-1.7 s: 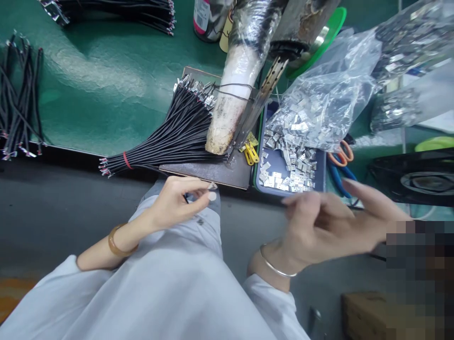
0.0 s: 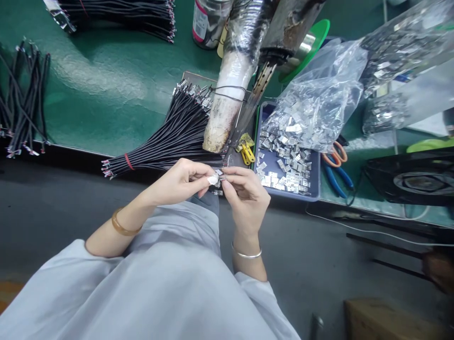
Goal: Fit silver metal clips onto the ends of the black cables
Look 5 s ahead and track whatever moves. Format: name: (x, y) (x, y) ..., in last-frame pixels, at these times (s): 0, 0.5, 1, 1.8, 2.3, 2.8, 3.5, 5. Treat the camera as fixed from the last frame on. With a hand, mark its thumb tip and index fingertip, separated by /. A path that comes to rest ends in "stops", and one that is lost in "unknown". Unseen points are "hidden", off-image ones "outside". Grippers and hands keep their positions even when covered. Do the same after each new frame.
black cable: (198, 176) (199, 178) (200, 174) (202, 168) stops
silver metal clip: (219, 174) (218, 175) (229, 175) (227, 167) stops
thin silver solder wire: hidden hidden (236, 161) (247, 147) (247, 148) (244, 146) hidden (246, 145)
left hand: (221, 180)/(206, 195) (220, 184)/(216, 194) (220, 180)/(218, 185) (221, 169)/(224, 174) (220, 166)/(224, 170) stops
right hand: (223, 179)/(218, 181) (223, 182)/(219, 182) (234, 187)/(232, 186) (228, 181)/(228, 185) (226, 179)/(227, 183) (227, 174)/(228, 179) (226, 172)/(226, 177) (229, 172)/(229, 180)

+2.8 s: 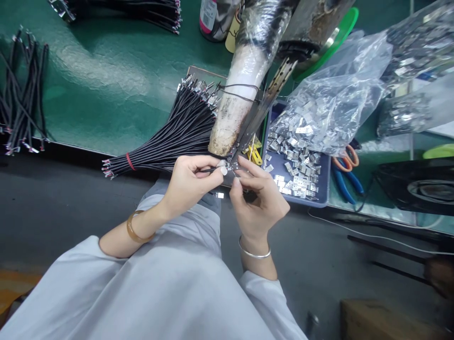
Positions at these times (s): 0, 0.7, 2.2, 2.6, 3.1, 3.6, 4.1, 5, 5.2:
black cable: (206, 170) (206, 171) (206, 171) (205, 173) (205, 178) (198, 182) (202, 179) (205, 174) (205, 173)
silver metal clip: (233, 167) (234, 168) (235, 167) (234, 169) (233, 179) (232, 182) (231, 183) (233, 166) (235, 166)
thin silver solder wire: (252, 149) hidden (255, 149) (255, 148) (244, 148) (252, 161) (261, 175) (253, 150) (251, 149)
left hand: (225, 171)/(228, 174) (225, 172)/(230, 175) (226, 171)/(226, 175) (227, 175)/(224, 178) (227, 183)/(225, 188) (219, 188)/(215, 200) (224, 186)/(218, 192) (225, 171)/(226, 178) (225, 170)/(227, 176)
right hand: (232, 178)/(233, 183) (231, 176)/(232, 181) (235, 176)/(235, 185) (234, 178)/(234, 187) (234, 183)/(230, 186) (229, 187)/(230, 186) (272, 195)/(275, 190) (232, 174)/(230, 183) (232, 173)/(231, 182)

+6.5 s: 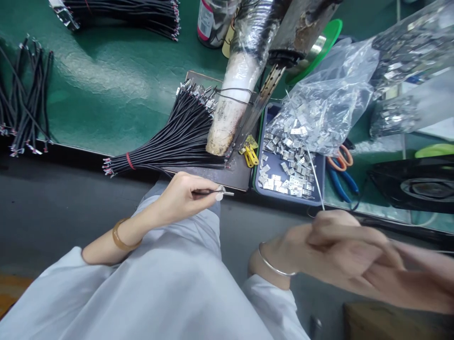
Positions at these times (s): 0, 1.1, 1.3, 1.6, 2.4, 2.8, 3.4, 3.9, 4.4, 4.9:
silver metal clip: hidden (281, 171) (262, 173) (225, 174) (220, 179) (230, 180) (230, 168) (234, 163) (231, 168) (230, 168)
thin silver solder wire: (316, 181) (273, 139) (254, 154) (237, 155) hidden hidden hidden hidden hidden hidden
left hand: (218, 194)/(219, 198) (221, 180)/(213, 191) (225, 182)/(214, 181) (223, 181)/(216, 189) (227, 195)/(216, 198) (224, 184)/(215, 186) (220, 173)/(218, 182) (221, 168)/(224, 178) (220, 173)/(222, 180) (220, 171)/(219, 179)
right hand: (307, 200)/(348, 190) (279, 169)/(283, 181) (261, 173)/(261, 181) (228, 179)/(224, 181) (224, 183)/(218, 185) (233, 188)/(232, 190) (225, 181)/(226, 189) (229, 176)/(227, 181) (229, 179)/(228, 185) (231, 174)/(231, 177)

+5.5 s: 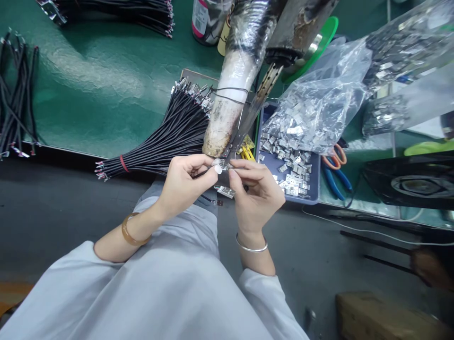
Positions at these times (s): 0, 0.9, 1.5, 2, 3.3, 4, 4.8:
black cable: (201, 172) (202, 175) (201, 176) (201, 174) (201, 180) (201, 178) (205, 181)
silver metal clip: (226, 165) (226, 166) (224, 170) (225, 166) (226, 176) (228, 175) (228, 180)
thin silver solder wire: hidden hidden (250, 151) hidden (242, 158) (256, 161) (246, 153)
left hand: (219, 170)/(220, 178) (217, 171)/(216, 180) (215, 173)/(215, 181) (217, 171)/(217, 179) (218, 179)/(217, 186) (216, 178)/(218, 188) (220, 181)/(225, 190)
right hand: (230, 170)/(229, 174) (227, 174)/(223, 181) (227, 178)/(224, 189) (226, 174)/(224, 181) (229, 181)/(228, 188) (244, 185)/(248, 183) (235, 180)/(238, 184)

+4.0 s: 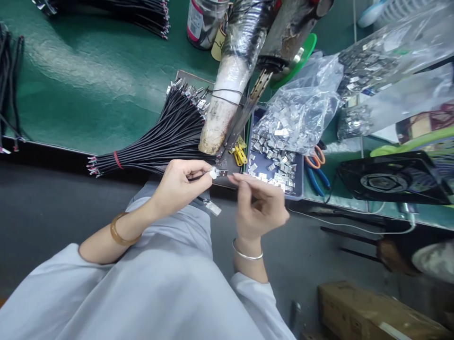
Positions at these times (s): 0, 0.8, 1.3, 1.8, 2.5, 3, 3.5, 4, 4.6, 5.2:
black cable: (197, 176) (201, 178) (189, 180) (193, 184) (198, 172) (197, 175) (197, 192) (200, 177) hidden hidden
silver metal clip: (223, 173) (223, 177) (219, 183) (220, 182) (222, 166) (223, 167) (221, 195) (219, 180) hidden hidden
silver metal clip: hidden hidden hidden hidden hidden hidden hidden hidden (276, 168) (221, 177)
thin silver solder wire: (249, 159) (240, 152) (239, 161) (245, 166) (245, 149) (244, 147) (288, 170) (274, 153) (261, 138) (242, 150)
left hand: (212, 175)/(213, 185) (216, 178)/(219, 187) (210, 182)/(204, 197) (210, 183)/(208, 192) (212, 168)/(212, 178) (213, 169)/(215, 176) (210, 194)/(209, 201) (201, 162)/(200, 170) (210, 183)/(212, 191) (215, 185)/(214, 187)
right hand: (238, 181)/(242, 179) (229, 177)/(232, 180) (226, 182)/(222, 183) (248, 185)/(247, 185) (222, 175)/(221, 183) (222, 176)/(222, 187) (314, 199)/(345, 197) (263, 156)/(269, 161) (269, 167)/(274, 178) (228, 180)/(227, 183)

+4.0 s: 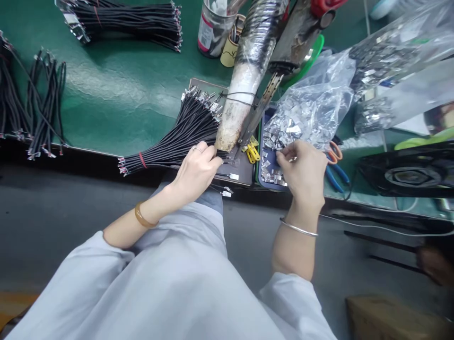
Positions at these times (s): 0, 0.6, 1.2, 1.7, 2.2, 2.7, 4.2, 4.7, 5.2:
black cable: hidden (219, 178) (214, 174) (212, 170) stops
silver metal clip: hidden (291, 162) (237, 173) (237, 169) (239, 162) (240, 161) (238, 163) (237, 161) (239, 166)
thin silver solder wire: (288, 147) (274, 135) (257, 146) (252, 150) (257, 151) (255, 149) hidden hidden (249, 148)
left hand: (216, 160)/(215, 168) (227, 179)/(228, 186) (232, 180)/(231, 183) (233, 175)/(228, 176) (230, 166)/(231, 171) (231, 164)/(232, 169) (229, 169)/(233, 173) (230, 167)/(234, 172) (231, 170)/(236, 176)
right hand: (277, 153)/(284, 157) (284, 161)/(290, 172) (244, 175)/(243, 178) (243, 177)/(243, 178) (238, 173)/(236, 180) (237, 174)/(235, 180) (240, 168)/(236, 172) (237, 167)/(236, 172) (243, 171)/(244, 177)

